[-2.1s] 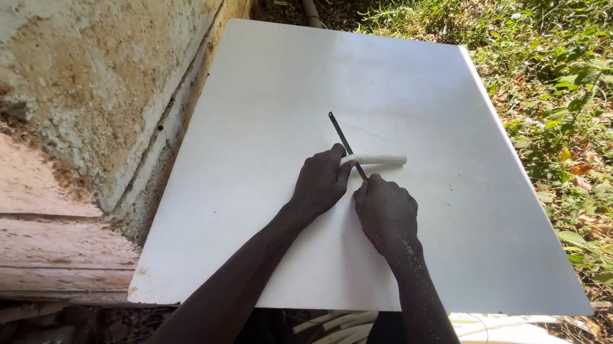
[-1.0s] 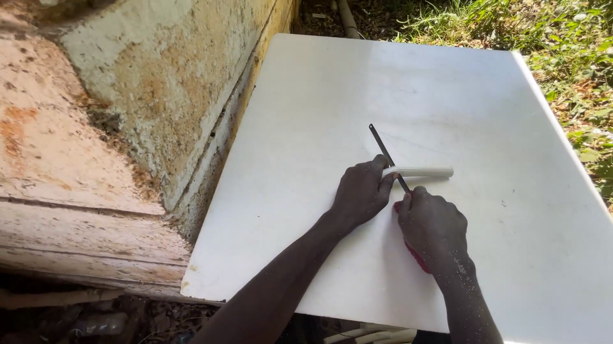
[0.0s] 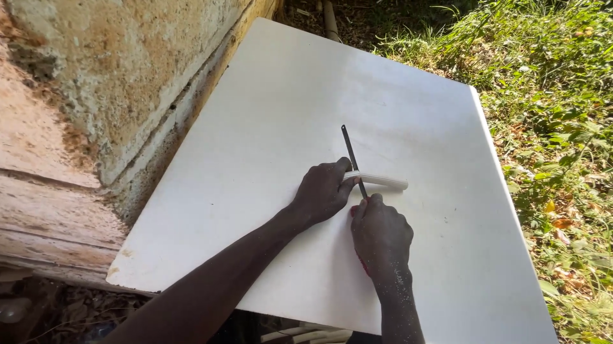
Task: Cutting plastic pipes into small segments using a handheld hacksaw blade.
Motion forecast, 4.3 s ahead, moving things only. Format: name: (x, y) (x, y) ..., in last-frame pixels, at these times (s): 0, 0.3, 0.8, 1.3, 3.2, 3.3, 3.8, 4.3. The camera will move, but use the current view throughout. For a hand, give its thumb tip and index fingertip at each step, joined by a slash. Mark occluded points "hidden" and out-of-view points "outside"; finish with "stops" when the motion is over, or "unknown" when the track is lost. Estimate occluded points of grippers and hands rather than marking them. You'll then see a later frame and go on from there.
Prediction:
hacksaw blade with red cloth grip: (357, 174) (360, 180) (362, 189) (408, 175) stops
longer white plastic pipe piece: (381, 181) (383, 183) (429, 221) stops
short white plastic pipe segment: hidden hidden (356, 172) (369, 180) (381, 192) (382, 191) (379, 192) (379, 187)
left hand: (355, 177)/(350, 177) (355, 176)/(351, 175) (364, 176)/(362, 171) (376, 185)/(379, 185) (398, 202)/(399, 197) stops
right hand: (368, 204)/(370, 214) (366, 207)/(369, 217) (371, 201)/(370, 212) (404, 184)/(383, 192) (505, 230)/(502, 223) (502, 233)/(500, 226) (492, 230)/(493, 222) unknown

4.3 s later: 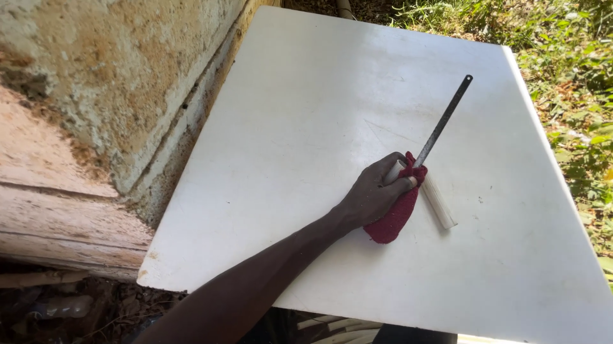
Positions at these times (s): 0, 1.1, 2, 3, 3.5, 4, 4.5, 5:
hacksaw blade with red cloth grip: (422, 158) (515, 189) (433, 160) (406, 149) (407, 147) (382, 140) stops
longer white plastic pipe piece: (437, 203) (437, 203) (430, 189) (410, 171) (404, 168) (392, 169) (394, 175) (392, 175)
short white plastic pipe segment: (394, 172) (404, 181) (392, 165) (390, 167) (387, 165) hidden hidden hidden
left hand: (412, 184)/(413, 180) (400, 193)/(417, 186) (380, 171)/(396, 147) (391, 173)/(391, 168) (382, 172)/(385, 161) (386, 173)/(390, 162) (393, 178)/(395, 165) (391, 178)/(393, 164)

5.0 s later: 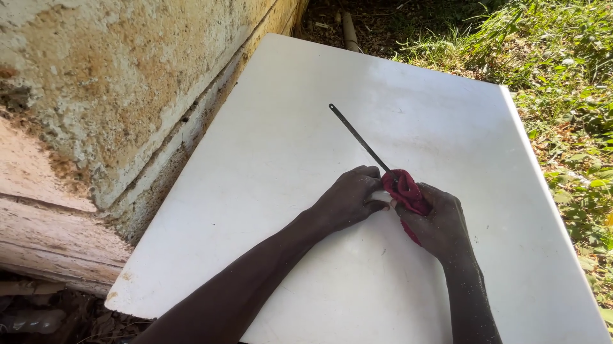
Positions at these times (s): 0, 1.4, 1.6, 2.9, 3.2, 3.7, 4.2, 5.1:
hacksaw blade with red cloth grip: (380, 163) (408, 203) (407, 206) (404, 203) (404, 202) (405, 203) (402, 195) (406, 212)
longer white plastic pipe piece: (388, 203) (408, 199) (408, 202) (396, 201) (396, 201) (403, 200) stops
short white plastic pipe segment: hidden (388, 192) (388, 193) (365, 174) (360, 178) hidden hidden hidden
left hand: (387, 206)/(390, 191) (387, 201)/(387, 198) (387, 200)/(387, 197) (367, 178)/(379, 167) (358, 185)/(365, 169) (392, 203)/(393, 194) (392, 204)/(400, 196) (390, 205)/(398, 200)
right hand: (396, 210)/(401, 199) (419, 247)/(417, 222) (419, 253)/(417, 228) (416, 243)/(417, 226) (414, 244)/(417, 226) (414, 245)/(419, 225) (408, 236)/(414, 220) (410, 248)/(413, 237)

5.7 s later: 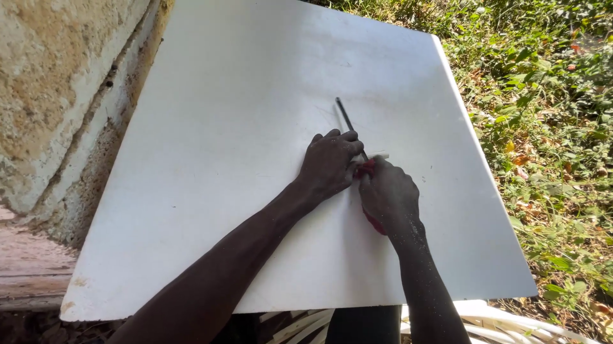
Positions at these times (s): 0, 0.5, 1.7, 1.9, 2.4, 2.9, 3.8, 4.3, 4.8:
hacksaw blade with red cloth grip: (361, 148) (372, 165) (374, 173) (366, 156) (372, 181) (377, 180) (371, 156) (344, 149) (306, 139)
longer white plastic pipe piece: (367, 160) (367, 160) (367, 160) (369, 160) (366, 164) (370, 161) (383, 136) stops
left hand: (358, 164)/(363, 158) (359, 163)/(364, 156) (355, 165)/(364, 157) (356, 167)/(363, 158) (356, 163)/(362, 155) (360, 169)/(363, 158) (344, 123)/(357, 108) (501, 270)/(564, 217) (303, 113)/(297, 69)
right hand: (371, 179)/(375, 175) (377, 192)/(381, 192) (377, 203)/(380, 208) (367, 186)/(371, 194) (378, 207)/(381, 214) (384, 216)/(386, 217) (373, 186)/(357, 193) (141, 175)/(121, 173) (296, 169)/(277, 163)

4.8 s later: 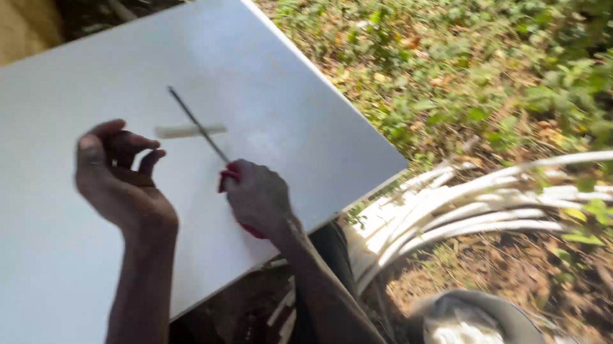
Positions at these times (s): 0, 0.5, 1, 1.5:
hacksaw blade with red cloth grip: (216, 149) (301, 199) (292, 201) (293, 186)
longer white plastic pipe piece: (191, 130) (291, 181) (290, 180) (285, 169)
left hand: (147, 118)/(166, 99) (236, 149)/(254, 174) (224, 145)/(240, 171) (215, 146)/(232, 172)
right hand: (207, 169)/(204, 172) (311, 234)/(299, 242) (300, 243)/(280, 247) (301, 223)/(286, 225)

